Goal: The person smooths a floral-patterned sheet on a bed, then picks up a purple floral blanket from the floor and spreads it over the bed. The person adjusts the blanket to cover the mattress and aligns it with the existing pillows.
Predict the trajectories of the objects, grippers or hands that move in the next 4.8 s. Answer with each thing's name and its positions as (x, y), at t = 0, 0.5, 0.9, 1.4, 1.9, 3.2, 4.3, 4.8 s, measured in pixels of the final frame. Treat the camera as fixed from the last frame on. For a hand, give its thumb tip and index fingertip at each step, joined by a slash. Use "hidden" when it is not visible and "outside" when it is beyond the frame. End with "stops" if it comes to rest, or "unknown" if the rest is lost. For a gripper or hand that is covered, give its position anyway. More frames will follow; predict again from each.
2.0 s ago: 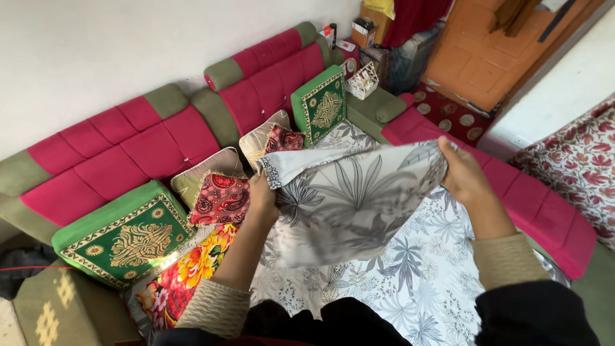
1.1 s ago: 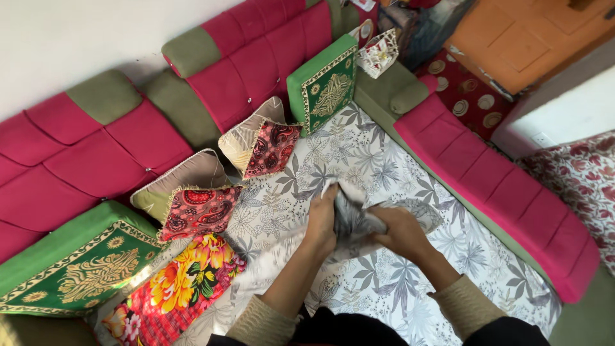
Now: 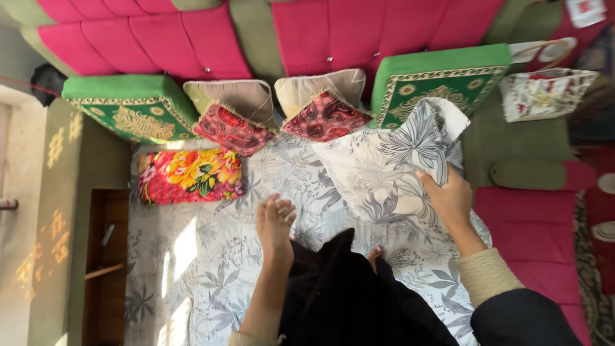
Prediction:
white pillow with grey leaf-print cover: (389, 168) (365, 177) (365, 193) (351, 202) (347, 204) (350, 201) (349, 199) (344, 197)
left hand: (270, 203)/(276, 197) (299, 207)/(302, 206) (307, 189)/(303, 190) (311, 189)/(307, 185) (302, 192)/(297, 192) (312, 204)/(311, 194) (290, 194)/(297, 189) (292, 174)/(291, 176)
right hand: (418, 174)/(430, 167) (394, 182)/(399, 180) (407, 190)/(417, 186) (403, 188)/(411, 187) (417, 183)/(418, 183) (404, 179)/(403, 182) (423, 178)/(424, 176) (412, 178)/(411, 176)

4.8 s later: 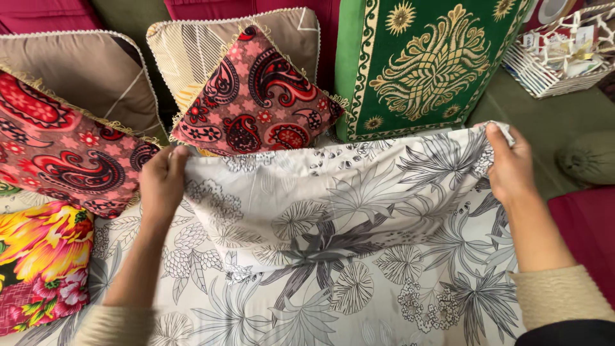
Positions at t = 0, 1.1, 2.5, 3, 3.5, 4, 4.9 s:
white pillow with grey leaf-print cover: (332, 200) (337, 211) (331, 234) (310, 243) (312, 239) (314, 248) (331, 246)
left hand: (183, 147)/(188, 159) (124, 171)/(130, 181) (180, 227)/(190, 232) (178, 181)/(181, 188) (282, 258)/(289, 221) (253, 243)/(257, 210) (260, 234)/(259, 208)
right hand: (490, 126)/(484, 126) (568, 139)/(546, 148) (479, 199)/(471, 206) (419, 150)/(426, 158) (342, 237)/(332, 214) (409, 232)/(409, 215) (487, 241)/(495, 242)

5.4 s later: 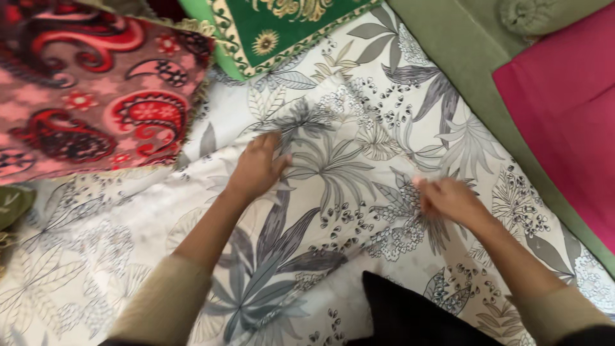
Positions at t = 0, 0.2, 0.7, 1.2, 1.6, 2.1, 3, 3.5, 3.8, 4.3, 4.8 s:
white pillow with grey leaf-print cover: (255, 226) (265, 215) (269, 213) (250, 233) (249, 236) (246, 230) (262, 221) (233, 212) (204, 219) (208, 210) (211, 205)
left hand: (289, 158)/(278, 135) (308, 113)/(288, 98) (294, 105)/(284, 111) (270, 115)/(269, 123) (267, 133)/(271, 106) (281, 143)/(263, 135) (139, 250)/(128, 258) (112, 239)/(113, 229) (99, 236)/(40, 231) (101, 211)/(81, 191) (60, 177)/(61, 183)
right hand: (416, 184)/(424, 208) (411, 209)/(404, 227) (401, 199)/(386, 205) (366, 231)/(354, 239) (360, 236)/(355, 213) (361, 193)/(361, 193) (328, 137)/(339, 135) (318, 112)/(325, 118) (284, 113)/(297, 90) (263, 102)/(259, 95) (232, 98)/(238, 94)

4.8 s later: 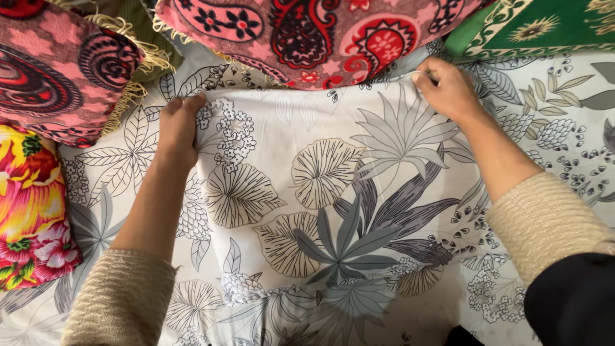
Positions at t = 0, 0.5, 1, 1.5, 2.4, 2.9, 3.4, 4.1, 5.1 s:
white pillow with grey leaf-print cover: (341, 187) (345, 192) (364, 190) (353, 201) (374, 194) (377, 197) (389, 190) (359, 192) (373, 196)
left hand: (200, 97)/(197, 104) (181, 110)/(181, 101) (218, 117)/(238, 131) (236, 133)/(208, 127) (266, 292)/(263, 300) (263, 300)/(256, 305) (279, 260)/(279, 253) (258, 270)/(231, 250) (342, 217)/(336, 175)
right hand: (414, 75)/(420, 72) (427, 83)/(426, 92) (431, 103)/(443, 98) (463, 97)/(457, 87) (514, 262)/(515, 268) (531, 264)/(508, 290) (531, 238)/(495, 230) (523, 224)/(512, 251) (360, 208)/(357, 177)

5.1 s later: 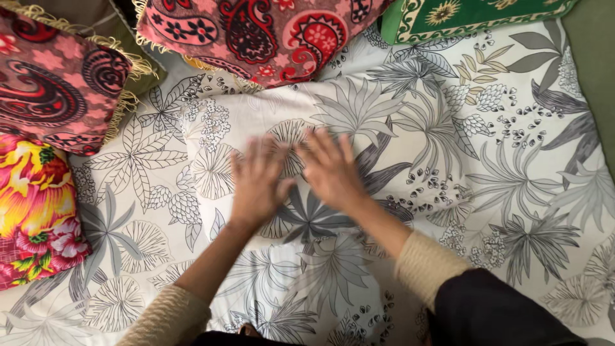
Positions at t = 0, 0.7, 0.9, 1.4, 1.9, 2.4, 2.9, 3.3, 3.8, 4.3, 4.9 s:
white pillow with grey leaf-print cover: (322, 159) (325, 153) (321, 149) (332, 152) (321, 151) (336, 156) (330, 156) (324, 158) (320, 156) (335, 151) (338, 154)
left hand: (295, 179)/(285, 142) (275, 136)/(257, 98) (265, 105)/(244, 74) (272, 101)/(240, 79) (270, 175)/(254, 131) (273, 223)/(298, 200) (292, 258)/(294, 211) (275, 221)/(255, 173) (271, 205)/(251, 156) (274, 160)/(253, 119) (278, 163)/(258, 122)
right hand: (312, 171)/(305, 142) (345, 104)/(341, 81) (320, 83)/(321, 66) (322, 70)/(338, 73) (383, 192)/(379, 161) (384, 205)/(354, 187) (376, 194)/(378, 150) (397, 137)/(412, 95) (386, 127)/(406, 90) (375, 97)/(379, 66) (410, 70)/(435, 36)

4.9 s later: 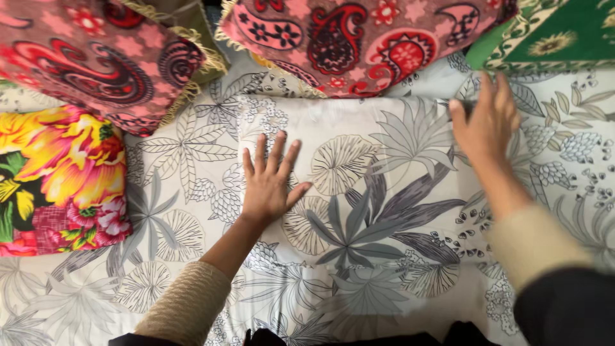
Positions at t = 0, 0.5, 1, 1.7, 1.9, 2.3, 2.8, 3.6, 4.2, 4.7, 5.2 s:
white pillow with grey leaf-print cover: (370, 181) (371, 183) (370, 187) (365, 187) (369, 182) (366, 176) (371, 166) (346, 178) (346, 178) (346, 178) hidden
left hand: (311, 184)/(296, 141) (290, 118)/(258, 92) (297, 262)/(288, 203) (289, 274)/(304, 242) (297, 283)/(308, 237) (312, 196)/(301, 150) (306, 191)/(299, 152) unknown
right hand: (453, 106)/(485, 76) (463, 166)/(480, 142) (430, 211)/(443, 169) (396, 258)/(391, 219) (417, 233)/(417, 195) (435, 168)/(446, 134) (443, 169)/(451, 140) unknown

